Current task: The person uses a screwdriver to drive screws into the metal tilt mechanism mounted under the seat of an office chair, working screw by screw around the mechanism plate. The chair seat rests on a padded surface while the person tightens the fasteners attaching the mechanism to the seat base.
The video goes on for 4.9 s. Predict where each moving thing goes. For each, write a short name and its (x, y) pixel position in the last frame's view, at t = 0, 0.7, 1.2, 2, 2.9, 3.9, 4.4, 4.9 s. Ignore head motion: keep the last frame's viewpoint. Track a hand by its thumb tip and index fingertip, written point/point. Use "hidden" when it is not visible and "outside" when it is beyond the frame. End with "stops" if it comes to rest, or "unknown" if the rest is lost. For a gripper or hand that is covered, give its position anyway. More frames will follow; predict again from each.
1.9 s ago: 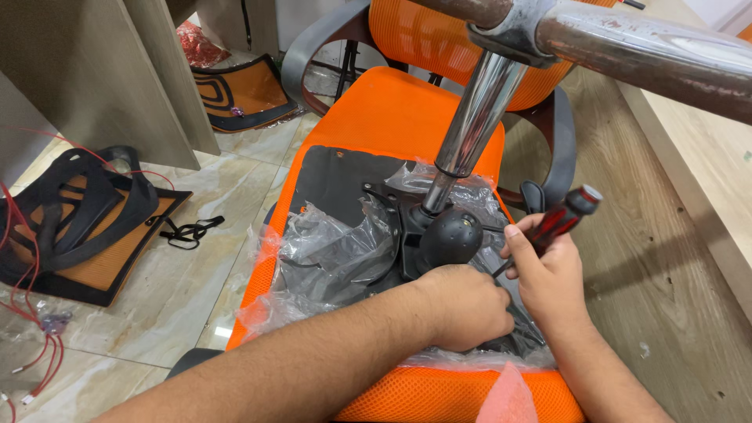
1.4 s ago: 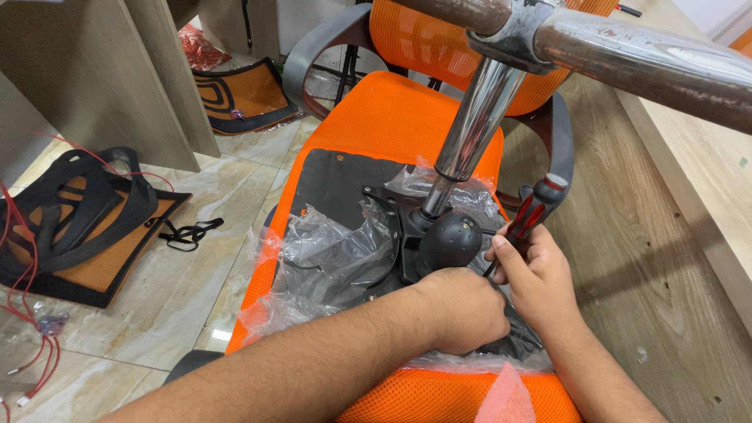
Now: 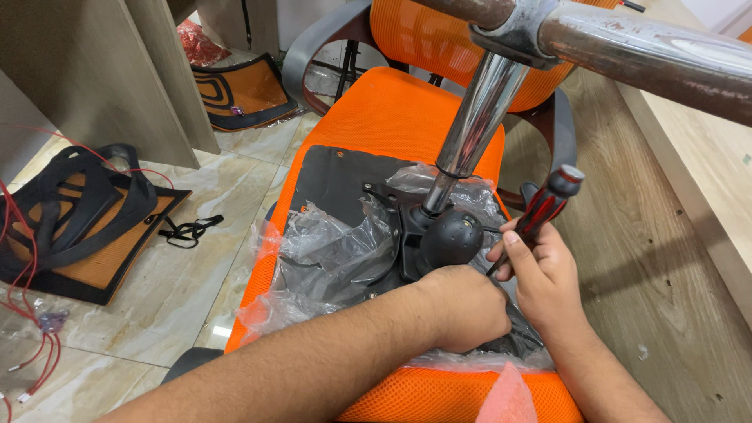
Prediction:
red and black screwdriver: (535, 219) (518, 224) (544, 229) (538, 224) stops
right hand: (512, 235)/(506, 228) (508, 248)/(500, 233) (525, 250)/(518, 234) (516, 237)/(510, 230) stops

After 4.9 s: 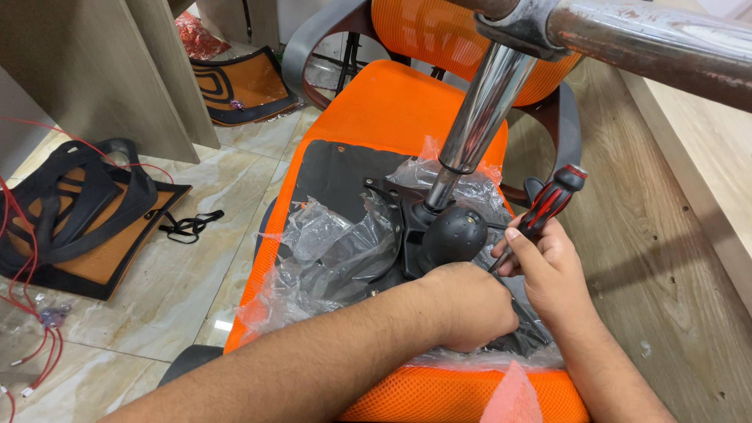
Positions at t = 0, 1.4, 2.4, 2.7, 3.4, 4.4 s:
red and black screwdriver: (539, 216) (540, 219) (559, 225) (536, 222) stops
right hand: (514, 232)/(513, 226) (519, 230)/(518, 224) (534, 232)/(535, 223) (513, 235)/(515, 226) (510, 236)/(513, 229) (508, 234)/(508, 230)

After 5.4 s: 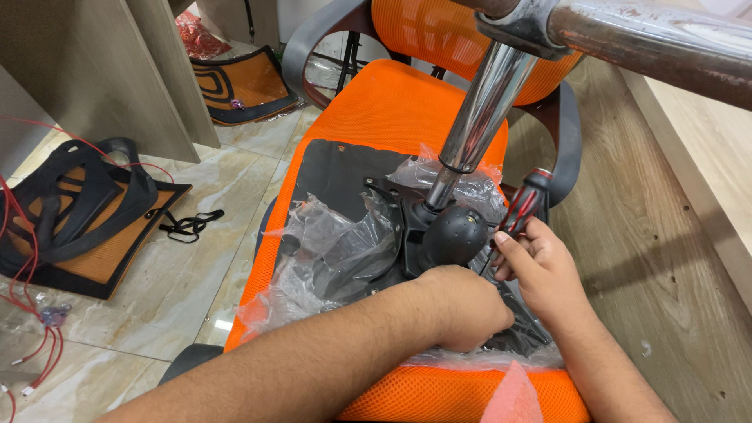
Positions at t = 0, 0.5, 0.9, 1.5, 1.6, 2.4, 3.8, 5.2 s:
red and black screwdriver: (517, 220) (500, 219) (524, 239) (549, 228) (552, 229) (548, 226) (568, 244) (572, 242)
left hand: (473, 332)/(482, 334) (470, 331)/(480, 335) (469, 329)/(479, 334) (483, 337)/(480, 332) (483, 337)/(481, 332) (483, 338)/(482, 331) (486, 342)/(495, 326) (485, 339)/(505, 323)
right hand: (501, 238)/(497, 234) (496, 245)/(488, 234) (513, 275)/(514, 234) (519, 240)/(520, 230) (522, 231)/(520, 230) (573, 213)/(554, 194) (572, 213)/(575, 219) (571, 212)/(579, 217)

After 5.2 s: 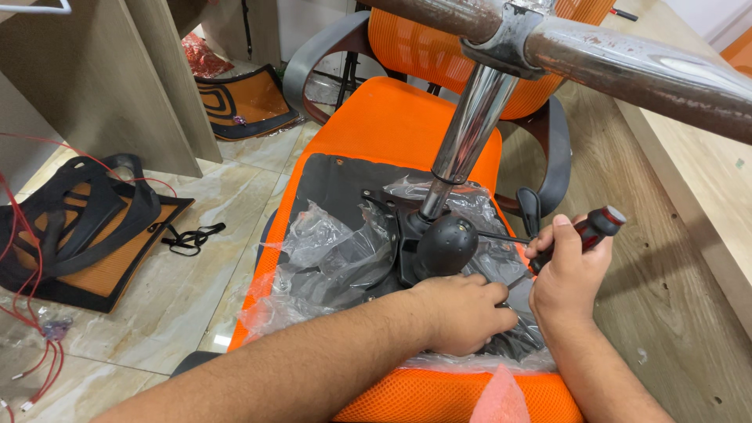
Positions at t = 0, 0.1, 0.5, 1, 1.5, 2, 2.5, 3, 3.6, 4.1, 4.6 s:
red and black screwdriver: (564, 248) (563, 245) (552, 245) (545, 246) (555, 248) (555, 247) (556, 248) (557, 250) (550, 249) (548, 247) (543, 244)
left hand: (483, 345)/(502, 328) (483, 345)/(502, 328) (485, 344)/(502, 325) (483, 338)/(500, 319) (483, 338)/(492, 318) (484, 338)/(491, 318) (484, 340)/(490, 319) (485, 342)/(486, 320) (484, 343)/(488, 323) stops
right hand: (562, 219)/(569, 224) (564, 216)/(567, 222) (570, 221)/(564, 221) (582, 229)/(554, 219) (583, 229)/(554, 217) (580, 215)/(564, 216) (570, 219)/(563, 216) (578, 223)/(563, 219) (566, 223)/(567, 216) (568, 215)/(573, 216) (569, 213)/(554, 216)

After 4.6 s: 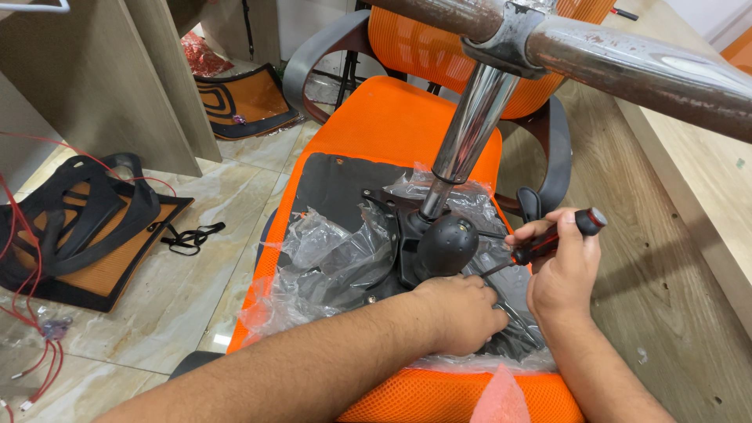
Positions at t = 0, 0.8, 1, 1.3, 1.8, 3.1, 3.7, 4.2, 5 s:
red and black screwdriver: (544, 244) (543, 241) (542, 241) (539, 240) (539, 238) (536, 238) (533, 237) (566, 257) (572, 265)
left hand: (483, 342)/(490, 327) (483, 344)/(490, 328) (483, 344)/(492, 329) (483, 344)/(493, 330) (482, 344)/(493, 329) (484, 346)/(491, 331) (479, 345)/(486, 330) (482, 343)/(496, 323) (481, 317)/(495, 301)
right hand: (570, 214)/(554, 217) (570, 223)/(555, 211) (567, 219)/(554, 210) (554, 214)/(553, 218) (564, 219)/(549, 210) (563, 219)/(542, 212) (557, 219)/(540, 210) (580, 227)/(571, 233) (586, 251)/(586, 238)

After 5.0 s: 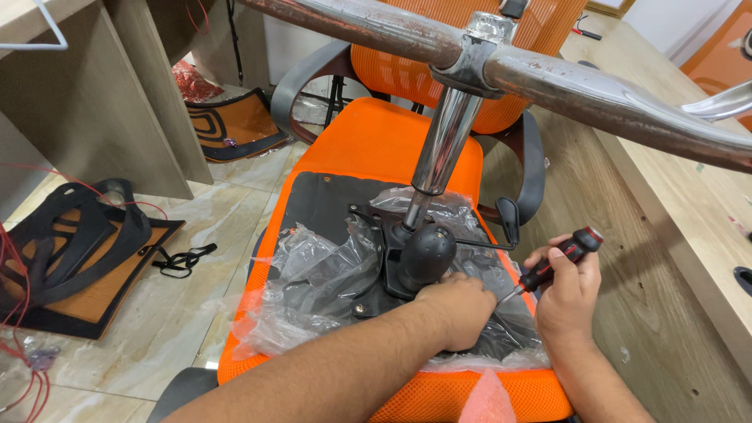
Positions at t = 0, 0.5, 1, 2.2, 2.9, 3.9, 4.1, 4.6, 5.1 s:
red and black screwdriver: (548, 268) (560, 289) (562, 290) (560, 290) (554, 285) (544, 278) (558, 288) (560, 286) (551, 280)
right hand: (559, 254)/(558, 242) (559, 255)/(572, 267) (559, 262)/(562, 274) (562, 262)/(566, 271) (550, 265)/(556, 266) (532, 284)/(543, 270) (534, 271)/(542, 274) (542, 269)/(542, 271) (541, 279)/(536, 273)

